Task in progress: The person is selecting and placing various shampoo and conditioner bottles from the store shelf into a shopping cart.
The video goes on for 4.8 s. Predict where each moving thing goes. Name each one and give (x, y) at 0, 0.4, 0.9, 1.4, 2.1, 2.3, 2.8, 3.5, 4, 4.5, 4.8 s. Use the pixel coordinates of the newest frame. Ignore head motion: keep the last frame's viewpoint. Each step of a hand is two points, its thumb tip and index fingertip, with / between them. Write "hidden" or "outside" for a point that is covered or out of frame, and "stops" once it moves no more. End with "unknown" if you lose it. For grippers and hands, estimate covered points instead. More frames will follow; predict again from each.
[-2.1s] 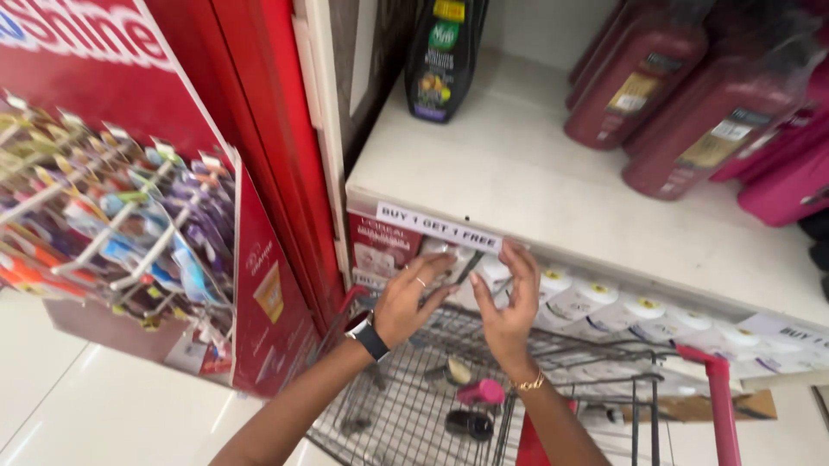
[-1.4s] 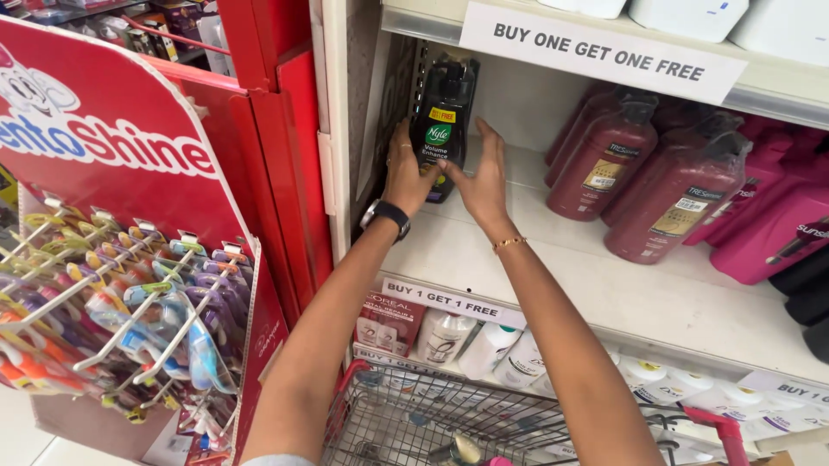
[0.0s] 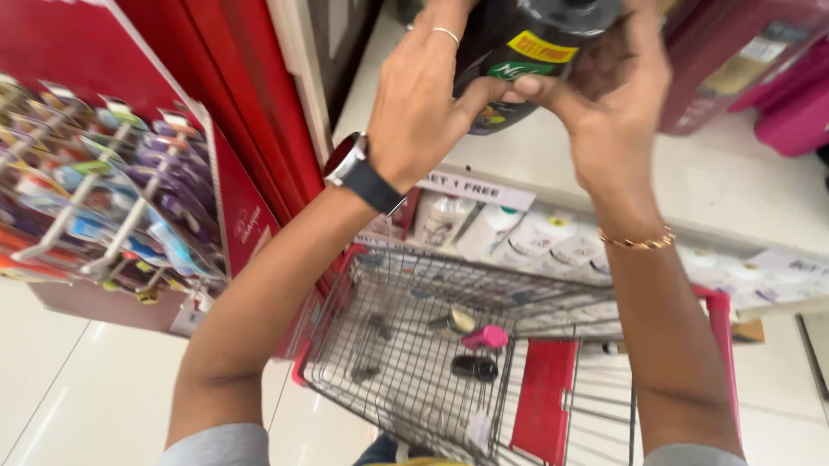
black Nyle shampoo bottle: (525, 58) (523, 210) (465, 321) (451, 325) (446, 321) (447, 323) (433, 360) stops
left hand: (492, 82)/outside (504, 254)/(484, 182) (454, 337)/(455, 303) (436, 338)/(441, 312) (434, 332)/(439, 308) (433, 335)/(439, 311) (430, 304)/(436, 285) (435, 44)/outside outside outside outside
right hand: (513, 80)/(575, 3) (518, 254)/(560, 199) (458, 340)/(476, 309) (455, 338)/(460, 312) (453, 334)/(456, 310) (452, 338)/(459, 312) (450, 330)/(469, 296) (433, 93)/(490, 3) outside outside outside

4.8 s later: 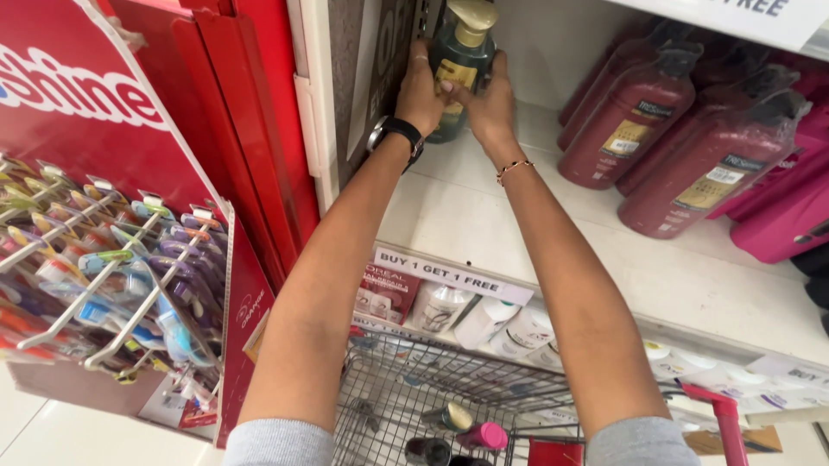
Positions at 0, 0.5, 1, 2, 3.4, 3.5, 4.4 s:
green bottle with gold pump: (457, 75) (484, 139) (535, 266) outside outside stops
left hand: (455, 89)/(435, 45) (470, 130)/(456, 94) (513, 278)/(494, 240) outside outside outside (431, 348)/(437, 289)
right hand: (443, 82)/(483, 48) (478, 138)/(516, 103) (543, 285)/(581, 241) outside outside outside (437, 336)/(448, 304)

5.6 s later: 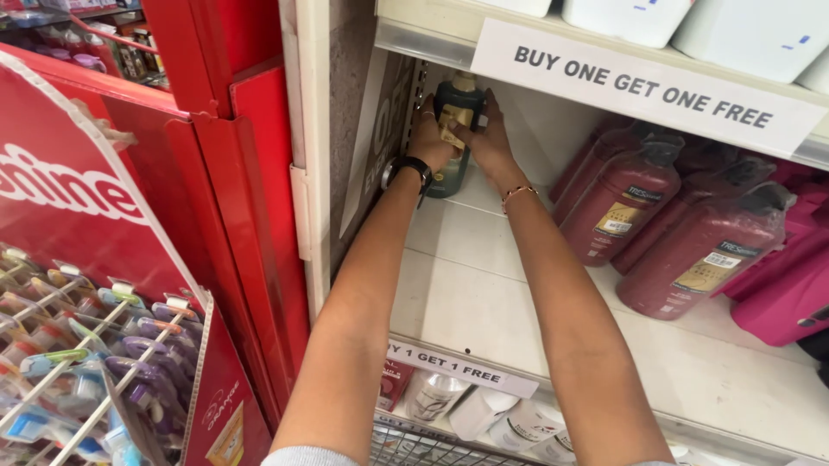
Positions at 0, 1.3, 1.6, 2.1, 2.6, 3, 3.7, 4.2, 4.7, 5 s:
green bottle with gold pump: (452, 132) outside outside outside outside outside outside outside outside outside
left hand: (461, 153)/(433, 91) outside outside outside outside outside outside outside outside outside
right hand: (450, 123)/(488, 90) outside/(545, 464) outside outside outside outside outside outside outside outside

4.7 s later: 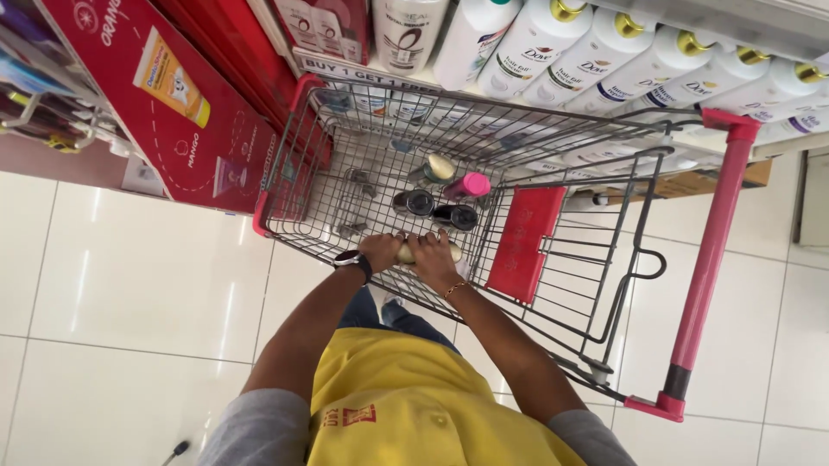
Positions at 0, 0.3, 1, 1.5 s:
green bottle with gold pump: (452, 252) (452, 252) (427, 245) (442, 243)
green bottle with gold pump: (407, 252) (404, 246) (391, 245) (416, 243)
left hand: (399, 263)/(397, 241) (387, 250)/(396, 229) (371, 239)/(379, 223) (404, 265)/(422, 235)
right hand: (402, 268)/(411, 237) (414, 260)/(414, 235) (421, 255)/(439, 238) (438, 262)/(446, 237)

